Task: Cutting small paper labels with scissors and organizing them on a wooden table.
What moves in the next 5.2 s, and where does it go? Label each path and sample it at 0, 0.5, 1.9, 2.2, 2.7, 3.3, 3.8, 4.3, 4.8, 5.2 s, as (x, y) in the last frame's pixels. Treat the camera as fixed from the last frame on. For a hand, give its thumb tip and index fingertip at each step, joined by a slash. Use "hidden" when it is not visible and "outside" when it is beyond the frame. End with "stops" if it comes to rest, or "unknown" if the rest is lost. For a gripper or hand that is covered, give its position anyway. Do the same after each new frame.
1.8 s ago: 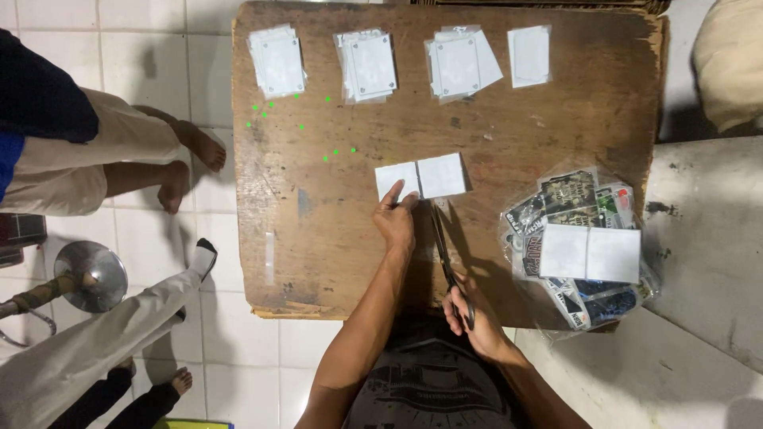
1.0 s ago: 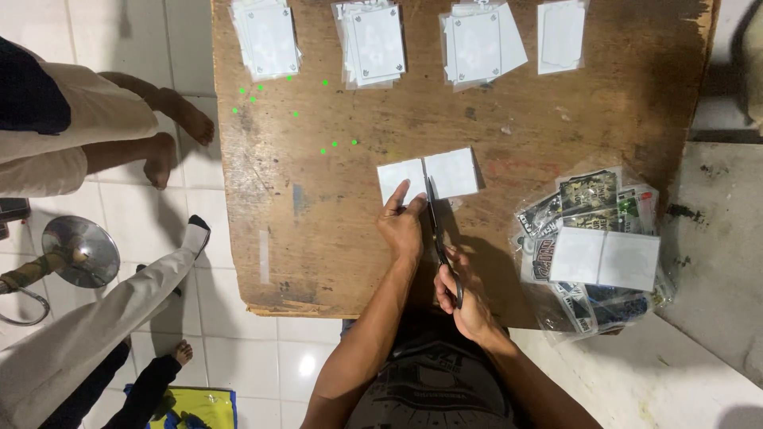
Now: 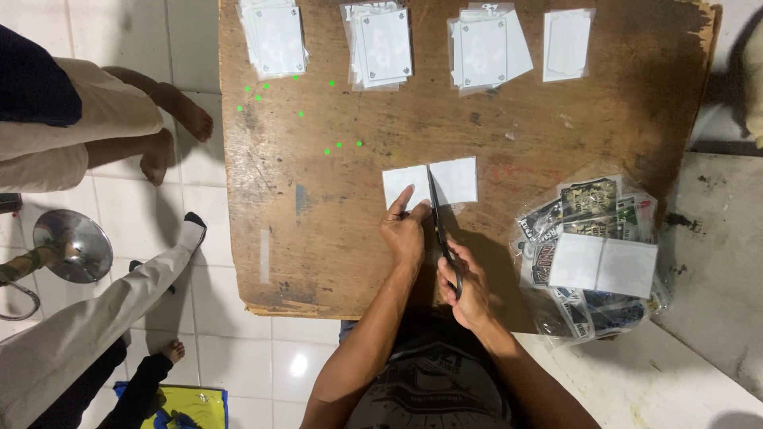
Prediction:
black scissors: (441, 236) (479, 221) (509, 196) (509, 196) (509, 196) (509, 196) (509, 196) (506, 200) (504, 231) (457, 290)
white paper label: (415, 186) (368, 185) (273, 41) stops
white paper label piece: hidden (452, 181) (382, 48) stops
white paper label: (602, 265) (602, 265) (602, 265) (602, 265) (587, 259) (607, 271) (617, 253) (440, 199) (434, 190) (434, 189)
left hand: (429, 205)/(410, 189) (388, 199)/(360, 179) (305, 220)/(275, 215) (319, 206)/(289, 195) (406, 244)/(385, 217) (414, 254)/(406, 234) (498, 315)/(501, 293) (441, 219)/(430, 196) (430, 210)/(414, 189) (430, 211)/(416, 192)
right hand: (441, 257)/(443, 243) (467, 252)/(480, 224) (405, 53)/(419, 33) (538, 199)/(557, 190) (621, 277)/(643, 276) (668, 290)/(668, 291) (671, 292)/(675, 289) (492, 243)/(509, 231) (491, 267)/(500, 238) (467, 318)/(451, 294)

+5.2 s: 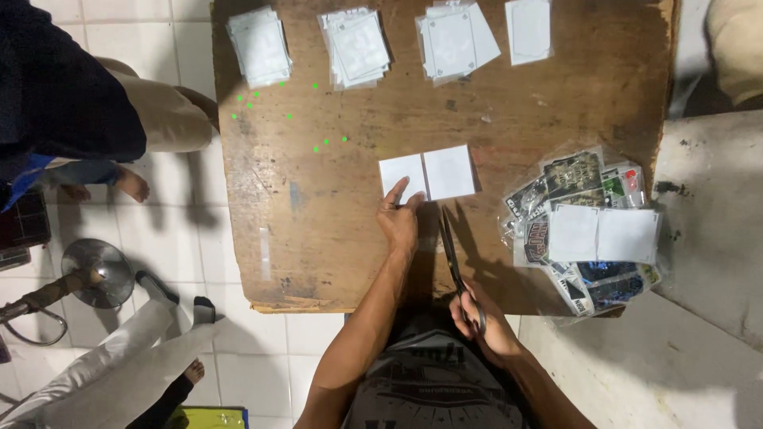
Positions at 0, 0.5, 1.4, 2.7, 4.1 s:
black scissors: (454, 268) (442, 247) (438, 236) (494, 170) (529, 141)
white paper label: (424, 174) (422, 175) (417, 173) (351, 162) (268, 46)
white paper label piece: hidden hidden hidden (447, 175) (370, 57)
left hand: (422, 194)/(408, 178) (426, 193)/(406, 178) (425, 194)/(405, 179) (365, 180)/(346, 158) (300, 66)/(243, 46)
right hand: (464, 293)/(449, 274) (447, 266)/(439, 255) (439, 264)/(438, 255) (479, 201)/(502, 181) (386, 60)/(392, 38)

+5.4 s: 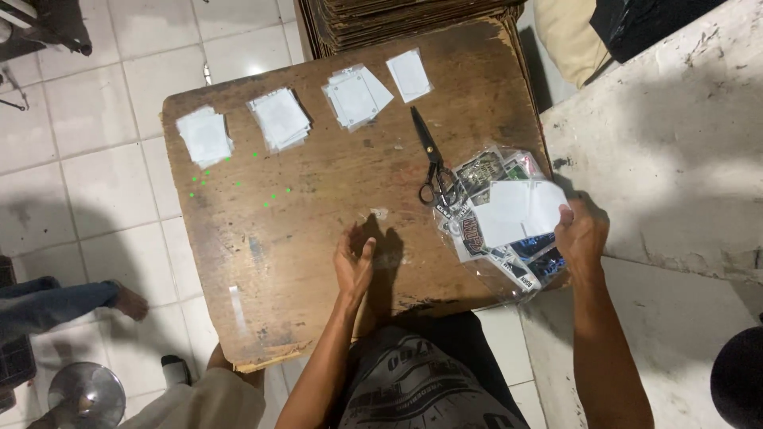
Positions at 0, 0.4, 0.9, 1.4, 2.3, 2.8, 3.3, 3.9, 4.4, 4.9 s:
black scissors: (433, 158) (433, 158) (434, 159) (444, 180) (377, 260) (369, 251) (372, 248) (358, 229) (436, 152) (428, 153)
white paper label: (521, 211) (460, 199) (351, 219) (348, 211) (344, 206) (346, 208) (345, 210) (331, 221) (225, 171) (206, 138)
left hand: (373, 239)/(357, 223) (432, 263)/(430, 242) (359, 231)/(342, 222) (355, 225)/(337, 217) (353, 222)/(337, 215) (357, 222)/(339, 216) (357, 224)/(338, 216) (354, 233)/(335, 224) (246, 182)/(211, 182) (220, 155)/(174, 157)
right hand: (559, 204)/(563, 204) (503, 201)/(503, 198) (432, 199)/(441, 180) (434, 203)/(444, 188) (385, 273)/(383, 264) (373, 265)/(379, 258) (375, 267)/(381, 256) (364, 241)/(368, 233) (426, 184)/(440, 170) (377, 218)/(385, 185)

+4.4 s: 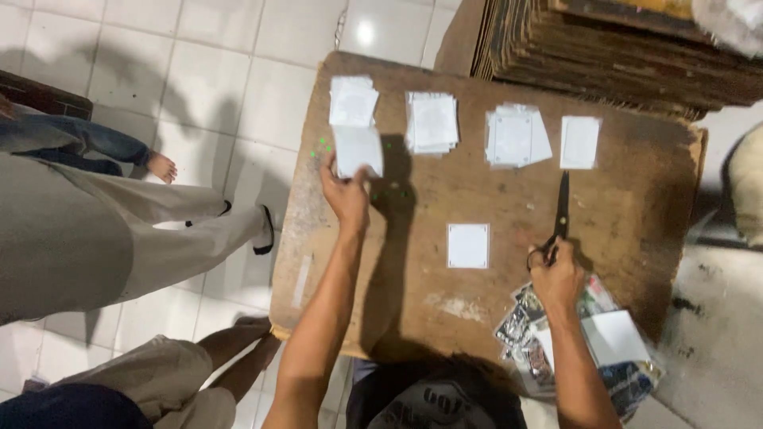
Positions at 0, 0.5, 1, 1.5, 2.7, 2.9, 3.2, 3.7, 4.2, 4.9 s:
black scissors: (560, 229) (554, 227) (554, 227) (554, 227) (554, 227) (554, 227) (554, 227) (553, 228) (560, 258) (449, 297)
white paper label: (356, 150) (351, 108) stops
white paper label piece: (469, 245) (466, 246) (434, 123) stops
white paper label: (600, 341) (600, 341) (600, 341) (583, 336) (610, 336) (631, 326) (504, 269) (438, 239) (439, 239) (437, 233)
left hand: (368, 169)/(336, 153) (353, 129)/(313, 112) (358, 207)/(329, 193) (363, 214)/(333, 195) (463, 306)/(465, 290) (487, 335)/(491, 317) (493, 305)/(487, 277) (434, 252)/(421, 236) stops
right hand: (532, 253)/(554, 247) (467, 261)/(494, 236) (452, 133)/(462, 118) (596, 323)/(625, 312) (666, 365)/(655, 364) (666, 350)/(664, 344) (541, 281)/(542, 275) (532, 265)/(557, 245) (542, 279)/(556, 264) (452, 312)/(447, 301)

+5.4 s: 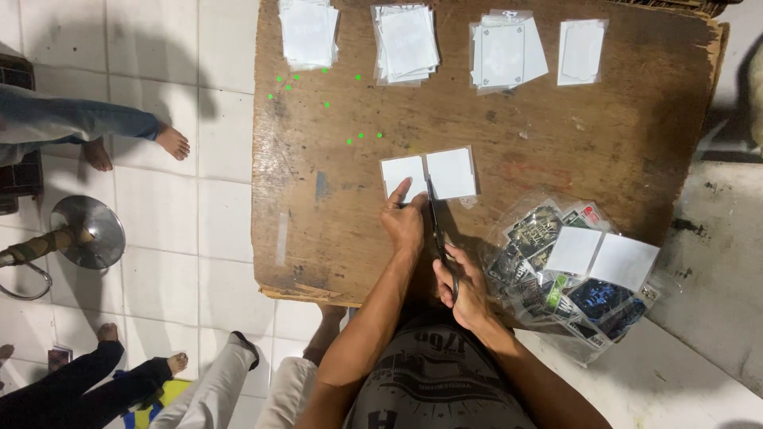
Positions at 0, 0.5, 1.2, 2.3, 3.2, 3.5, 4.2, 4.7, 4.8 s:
black scissors: (438, 236) (436, 218) (534, 159) (533, 148) (533, 148) (533, 148) (529, 166) (533, 189) (517, 209)
white paper label: (421, 175) (408, 185) (309, 41) (314, 35) stops
white paper label: (601, 257) (601, 257) (601, 257) (601, 257) (576, 250) (505, 201) (436, 163) stops
left hand: (426, 195)/(406, 179) (426, 201)/(407, 184) (314, 63)/(280, 49) (341, 179)/(312, 162) (459, 268)/(462, 251) (492, 300)/(501, 281) (431, 181)/(414, 162) stops
right hand: (436, 262)/(441, 249) (437, 238)/(441, 226) (511, 196)/(532, 180) (449, 69)/(467, 52) (605, 247)/(621, 238) (554, 209)/(566, 198) (511, 206)/(534, 182) (516, 215)/(525, 197) (506, 236)/(510, 219)

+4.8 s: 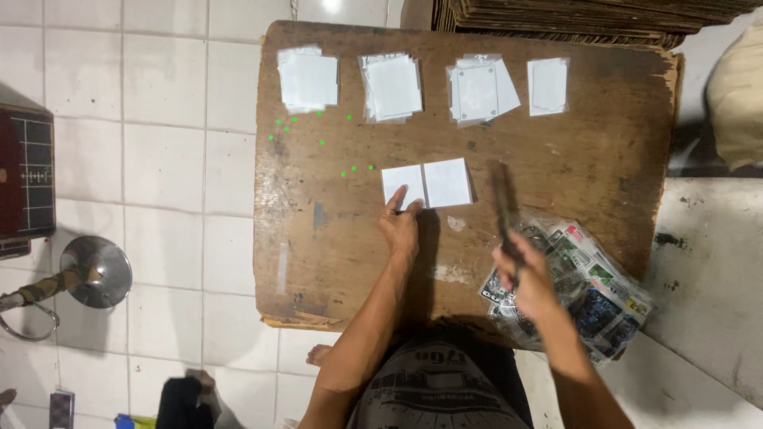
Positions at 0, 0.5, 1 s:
black scissors: (504, 226) (437, 247) (435, 243)
right hand: (495, 253)/(499, 237) (443, 268)/(438, 260) (435, 265)/(436, 259)

